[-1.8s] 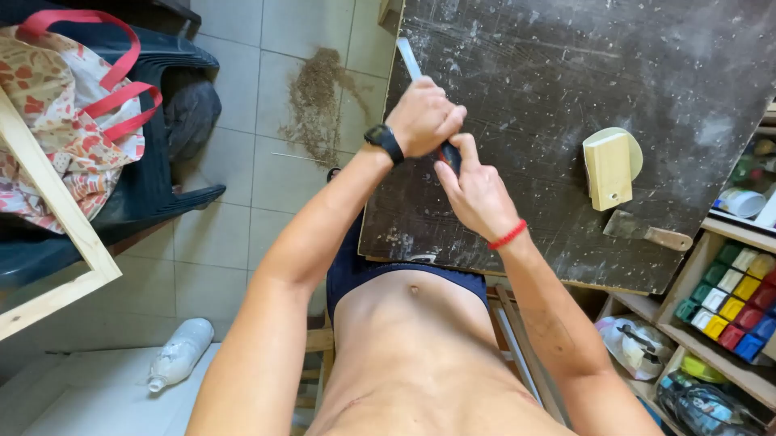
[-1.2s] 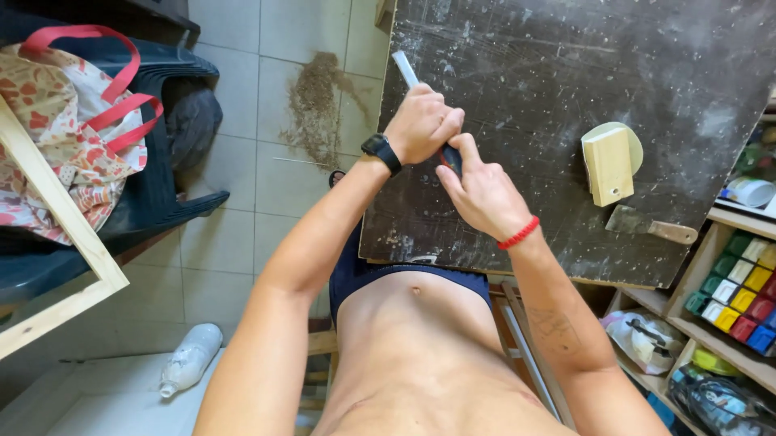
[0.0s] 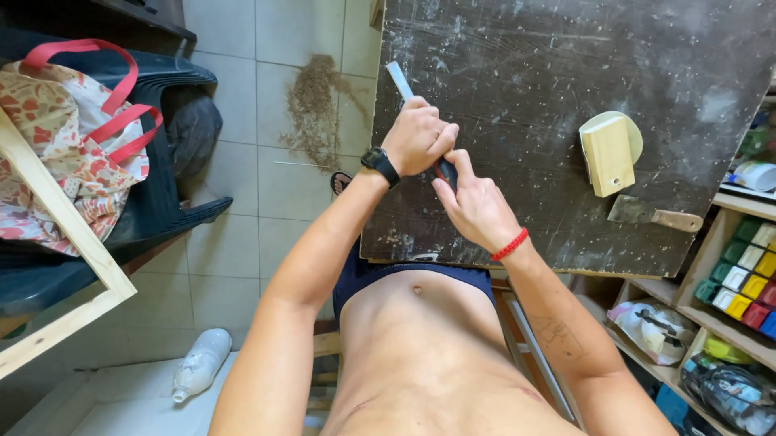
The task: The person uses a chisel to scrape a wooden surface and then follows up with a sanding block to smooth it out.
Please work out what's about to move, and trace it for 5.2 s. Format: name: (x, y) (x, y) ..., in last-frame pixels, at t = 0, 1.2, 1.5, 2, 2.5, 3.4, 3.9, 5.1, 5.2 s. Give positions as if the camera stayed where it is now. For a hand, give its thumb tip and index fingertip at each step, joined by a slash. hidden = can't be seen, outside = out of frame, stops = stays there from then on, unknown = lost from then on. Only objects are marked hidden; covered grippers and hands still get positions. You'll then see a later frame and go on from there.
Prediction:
chisel with red and blue handle: (426, 127) (425, 105) (431, 115) (430, 116) (429, 114) (430, 106) (431, 108) (444, 110) (438, 100)
left hand: (459, 130)/(442, 147) (457, 102)/(438, 127) (459, 111)/(445, 137) (467, 116)/(442, 135) (461, 108)/(447, 135) (462, 109)/(442, 125) (467, 109)/(444, 131) (478, 108)/(455, 132) (475, 100)/(449, 124)
right hand: (437, 184)/(443, 164) (438, 158)/(447, 142) (441, 165)/(450, 150) (440, 165)/(446, 148) (443, 162)/(450, 148) (443, 158)/(452, 146) (445, 161)/(454, 148) (456, 157)/(464, 143) (452, 151)/(462, 140)

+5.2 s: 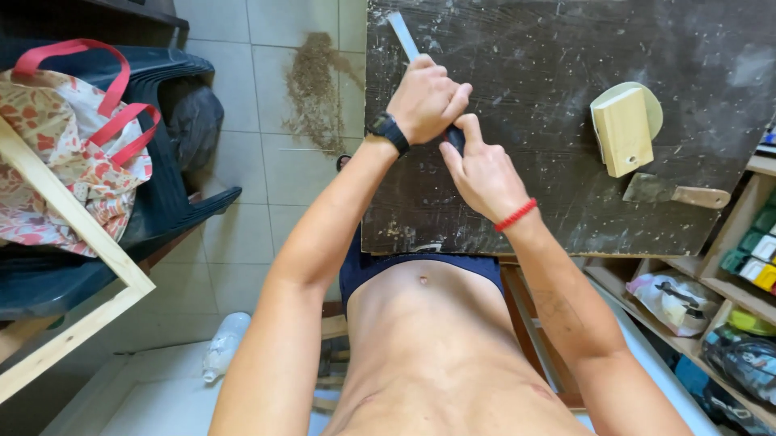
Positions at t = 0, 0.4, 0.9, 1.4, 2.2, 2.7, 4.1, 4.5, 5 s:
chisel with red and blue handle: (429, 88) (436, 88) (427, 92) (417, 81) (432, 104) (419, 82) (421, 89) (427, 94) (417, 80)

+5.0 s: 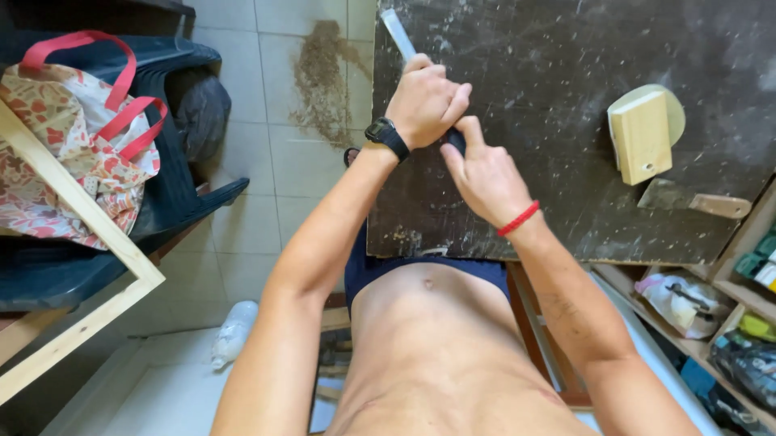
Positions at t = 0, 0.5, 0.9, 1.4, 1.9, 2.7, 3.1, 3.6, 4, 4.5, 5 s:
chisel with red and blue handle: (426, 87) (431, 92) (433, 96) (438, 96) (437, 93) (525, 21) outside outside outside outside outside
left hand: (470, 86)/(447, 113) (473, 90)/(453, 121) (476, 95)/(452, 124) (479, 91)/(458, 125) (481, 87)/(459, 117) (558, 36)/(530, 11) (552, 9)/outside outside outside outside outside
right hand: (445, 148)/(457, 130) (452, 154)/(461, 134) (455, 155)/(464, 139) (460, 152)/(466, 133) (460, 149)/(470, 133) outside outside outside outside outside unknown

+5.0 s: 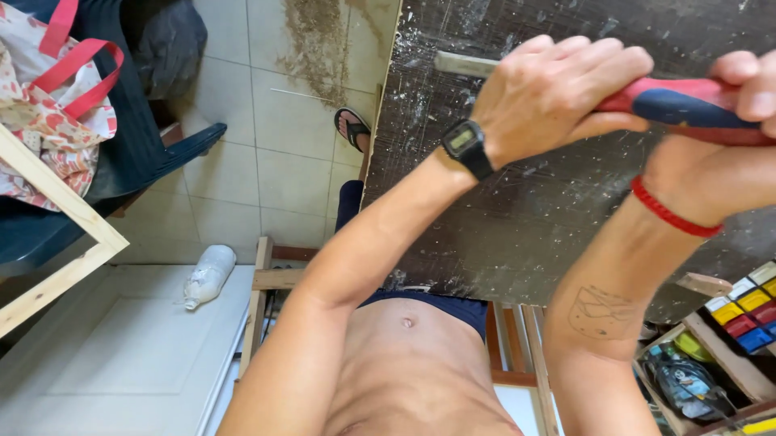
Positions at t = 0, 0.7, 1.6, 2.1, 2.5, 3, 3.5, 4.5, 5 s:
chisel with red and blue handle: (601, 90) (566, 92) (588, 229) (514, 247) (480, 234) (501, 231) (511, 238) (500, 239) (496, 241)
left hand: (646, 125)/(632, 68) (611, 129)/(593, 76) (450, 162)/(467, 120) (494, 210)/(515, 177) (547, 257)/(549, 237) (572, 259)/(551, 243) (580, 259)/(563, 251) (577, 259)/(559, 254) (567, 259)/(554, 255)

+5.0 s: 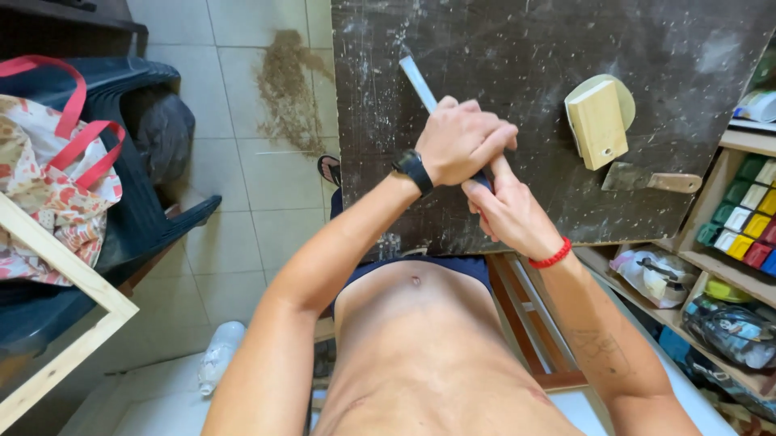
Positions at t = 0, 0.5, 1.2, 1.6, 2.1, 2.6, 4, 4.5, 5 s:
chisel with red and blue handle: (449, 132) (447, 124) (439, 109) (440, 118) (446, 107) (445, 95) (459, 81) (457, 73) (456, 72)
left hand: (508, 124)/(505, 141) (511, 115)/(505, 138) (502, 107)/(493, 128) (504, 112)/(491, 135) (513, 106)/(492, 127) (512, 101)/(490, 121) (528, 82)/(492, 111) (523, 77)/(493, 108) (521, 81)/(496, 110)
right hand: (466, 180)/(468, 143) (467, 172)/(477, 123) (456, 164)/(462, 127) (458, 168)/(465, 127) (459, 161)/(470, 117) (458, 153)/(467, 118) (471, 135)/(496, 88) (469, 132)/(488, 84) (468, 134)/(490, 87)

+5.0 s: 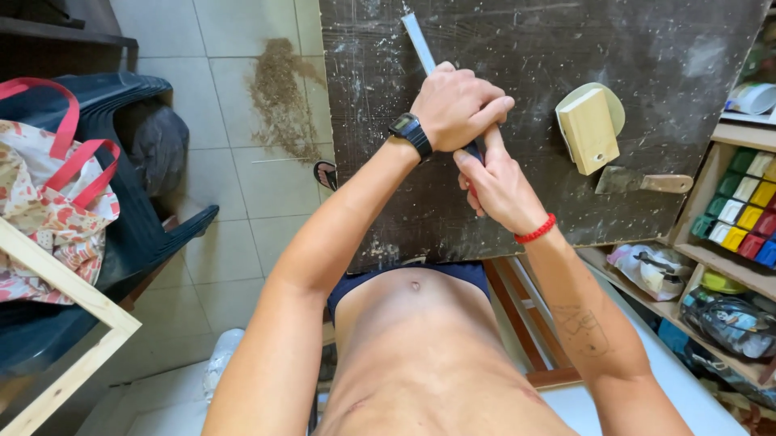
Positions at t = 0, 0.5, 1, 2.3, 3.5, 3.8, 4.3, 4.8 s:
chisel with red and blue handle: (445, 96) (445, 92) (455, 107) (420, 112) (402, 104) (405, 111) (403, 107) (400, 73)
left hand: (508, 103)/(486, 129) (512, 103)/(493, 120) (517, 104)/(493, 128) (454, 125)/(463, 100) (477, 82)/(446, 116) (479, 87)/(449, 119) (475, 85)/(449, 110) (480, 51)/(451, 78)
right hand: (460, 157)/(479, 109) (458, 151)/(469, 132) (471, 157)/(483, 110) (435, 167)/(435, 136) (411, 144)/(407, 135) (414, 149)/(408, 138) (413, 143)/(411, 127) (411, 114)/(410, 99)

